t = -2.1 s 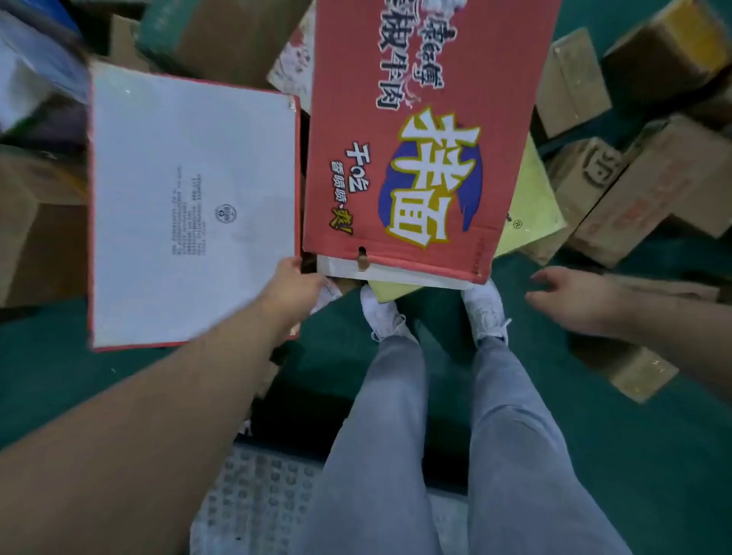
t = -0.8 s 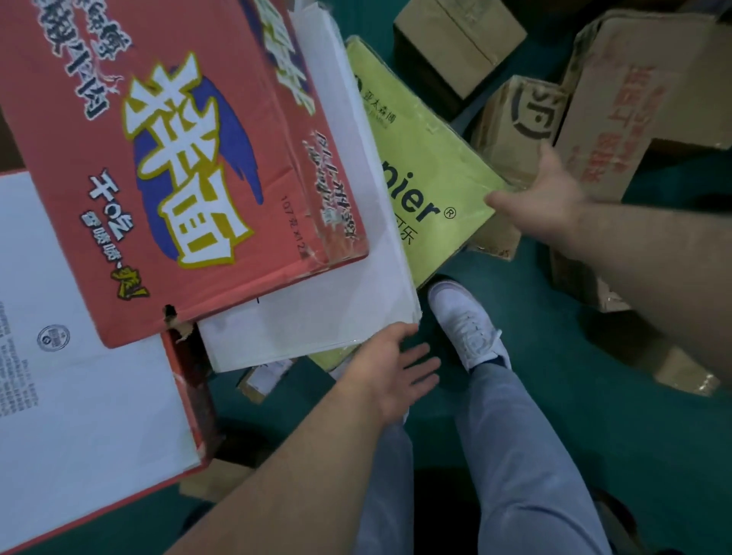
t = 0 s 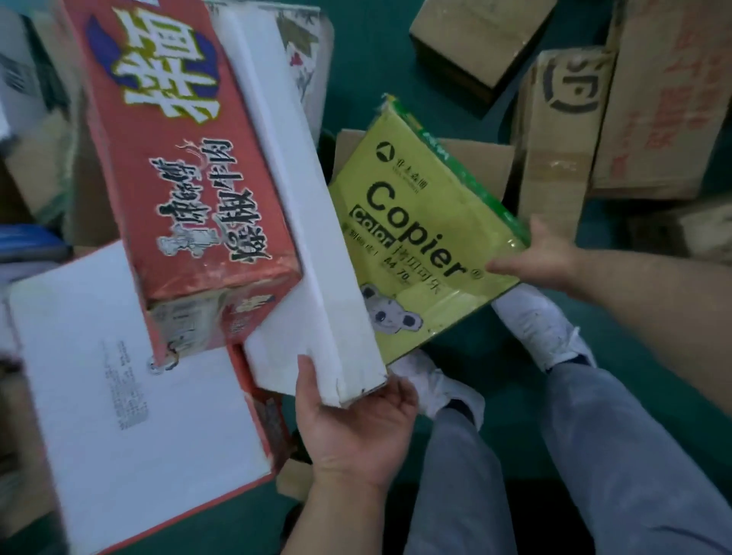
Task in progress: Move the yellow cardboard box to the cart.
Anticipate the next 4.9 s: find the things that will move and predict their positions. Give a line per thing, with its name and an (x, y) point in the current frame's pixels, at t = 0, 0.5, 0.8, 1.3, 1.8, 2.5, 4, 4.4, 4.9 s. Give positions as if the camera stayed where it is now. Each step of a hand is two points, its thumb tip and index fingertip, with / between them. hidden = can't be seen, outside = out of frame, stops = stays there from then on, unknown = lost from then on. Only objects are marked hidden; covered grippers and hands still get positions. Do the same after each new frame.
yellow Copier paper box: (417, 235) (392, 268) (421, 284) outside outside outside outside stops
white ART ME box: (309, 229) (245, 254) (286, 272) (359, 387) stops
red noodle box: (183, 160) (89, 174) (105, 135) (245, 195) stops
left hand: (315, 352)/(361, 348) (257, 413)/(300, 405) (228, 485)/(327, 455) outside unknown
right hand: (484, 272)/(517, 234) (461, 330)/(490, 293) (499, 377)/(558, 315) unknown

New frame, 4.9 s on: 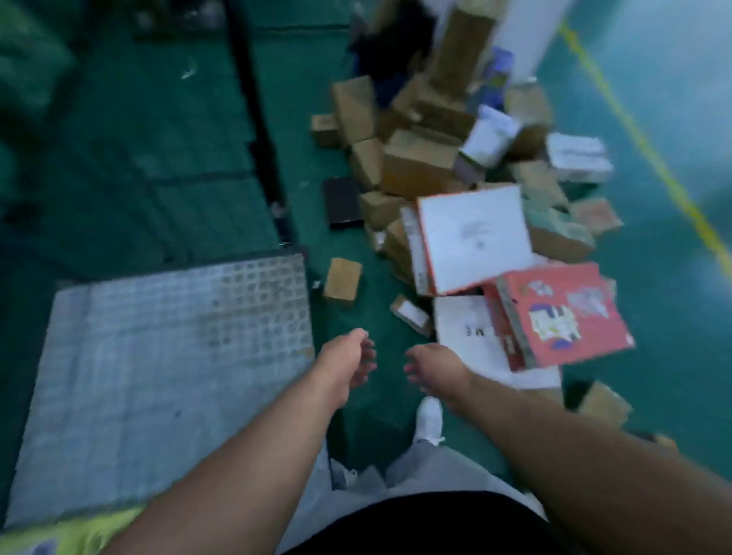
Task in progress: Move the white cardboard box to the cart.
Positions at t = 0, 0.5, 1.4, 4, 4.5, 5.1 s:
white floral-patterned box: (610, 282) (610, 282) (610, 282) (564, 290) (554, 231) (476, 331)
left hand: (362, 336)/(370, 345) (588, 363)/(588, 377) (597, 230)/(595, 237) (565, 267)/(558, 259) (582, 215)/(557, 215) (513, 309)/(509, 325)
right hand: (410, 354)/(407, 358) (627, 403)/(613, 408) (644, 284)/(632, 290) (544, 280)/(540, 288) (588, 271)/(577, 274) (583, 283)/(584, 294)

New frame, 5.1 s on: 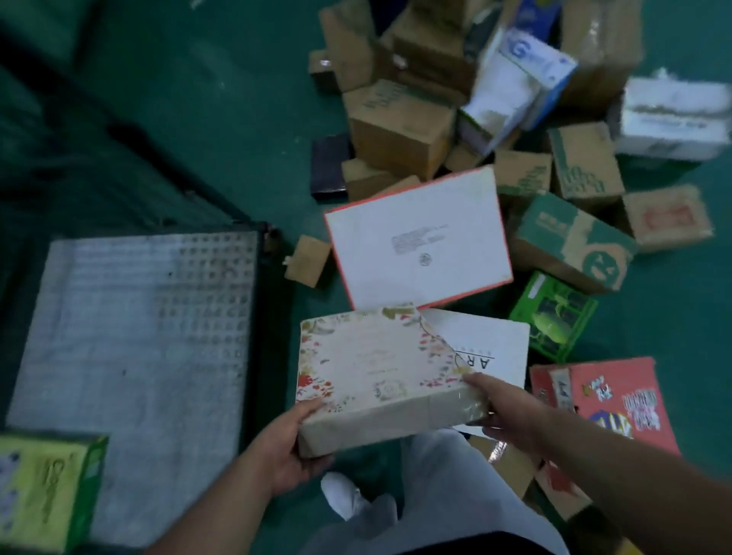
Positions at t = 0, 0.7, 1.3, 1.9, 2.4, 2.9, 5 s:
white floral-patterned box: (383, 372) (216, 455) (49, 477) (22, 488) stops
white ART ME box: (486, 355) (486, 355) (486, 355) (486, 355) (486, 355) (486, 355) (457, 365)
left hand: (329, 404)/(333, 418) outside outside outside (40, 522)/(32, 535) (207, 505)/(210, 513) (405, 397)/(399, 403)
right hand: (463, 381)/(465, 395) outside outside outside (102, 511)/(94, 521) outside (469, 410)/(472, 416)

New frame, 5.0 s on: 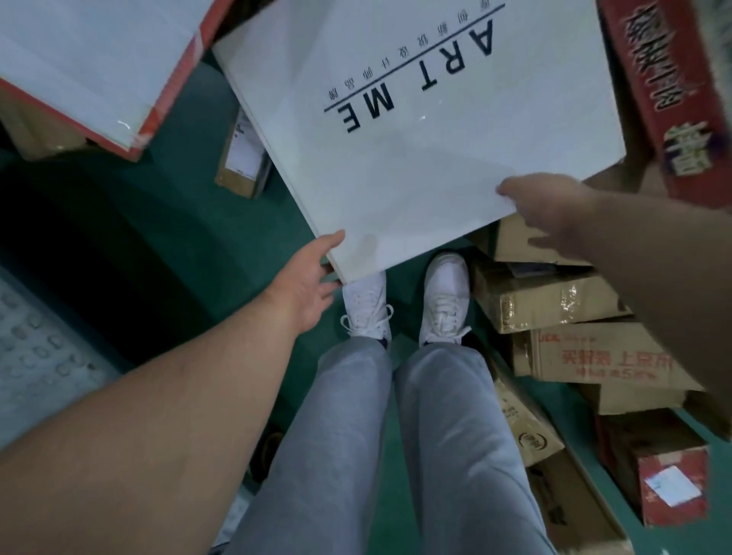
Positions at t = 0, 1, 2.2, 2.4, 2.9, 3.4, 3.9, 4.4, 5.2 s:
white ART ME box: (423, 109) (476, 123) (411, 160) (430, 180) outside hidden outside outside outside
left hand: (349, 239)/(349, 252) (442, 216)/(423, 225) (391, 254)/(391, 270) (357, 276)/(362, 289) outside outside outside outside unknown
right hand: (490, 181)/(501, 190) (464, 239)/(489, 252) (414, 222)/(433, 215) (427, 240)/(447, 228) outside unknown

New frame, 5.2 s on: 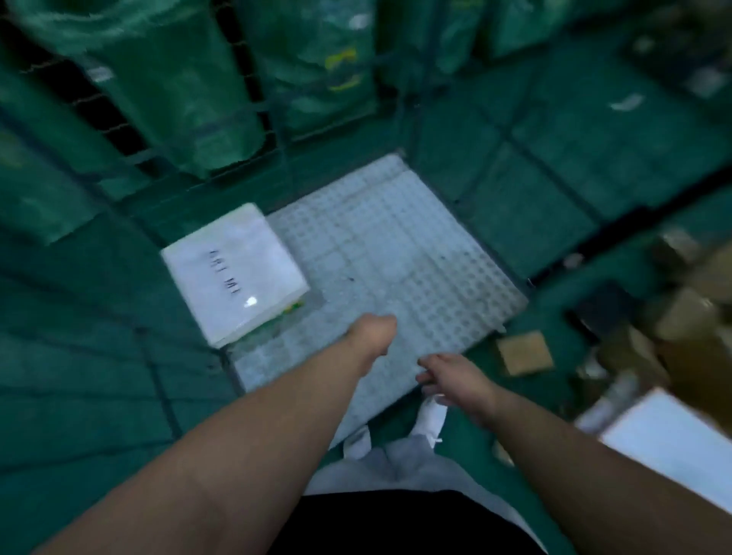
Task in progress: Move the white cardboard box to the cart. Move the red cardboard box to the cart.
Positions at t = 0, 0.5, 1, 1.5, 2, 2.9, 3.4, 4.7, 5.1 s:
left hand: (389, 322)/(393, 332) (656, 522)/(650, 532) outside outside outside outside outside outside outside
right hand: (420, 360)/(417, 369) outside outside outside outside outside outside outside outside

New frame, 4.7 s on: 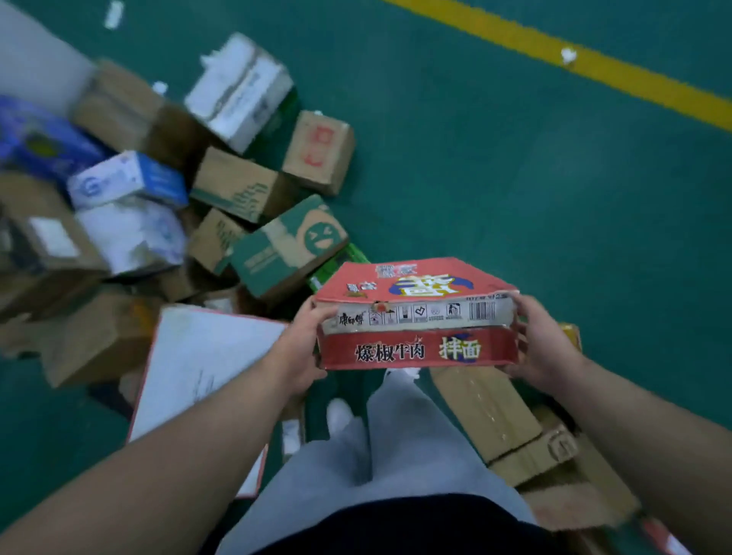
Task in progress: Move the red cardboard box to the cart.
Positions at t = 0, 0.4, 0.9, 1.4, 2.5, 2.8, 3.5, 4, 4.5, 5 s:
red noodle box: (416, 311) (339, 379) outside outside outside outside outside hidden hidden hidden
left hand: (340, 312)/(344, 297) (218, 519)/(231, 491) outside outside outside outside outside outside outside (128, 484)/(126, 493)
right hand: (511, 300)/(491, 311) (343, 374)/(350, 372) outside outside outside outside outside outside outside (140, 495)/(170, 477)

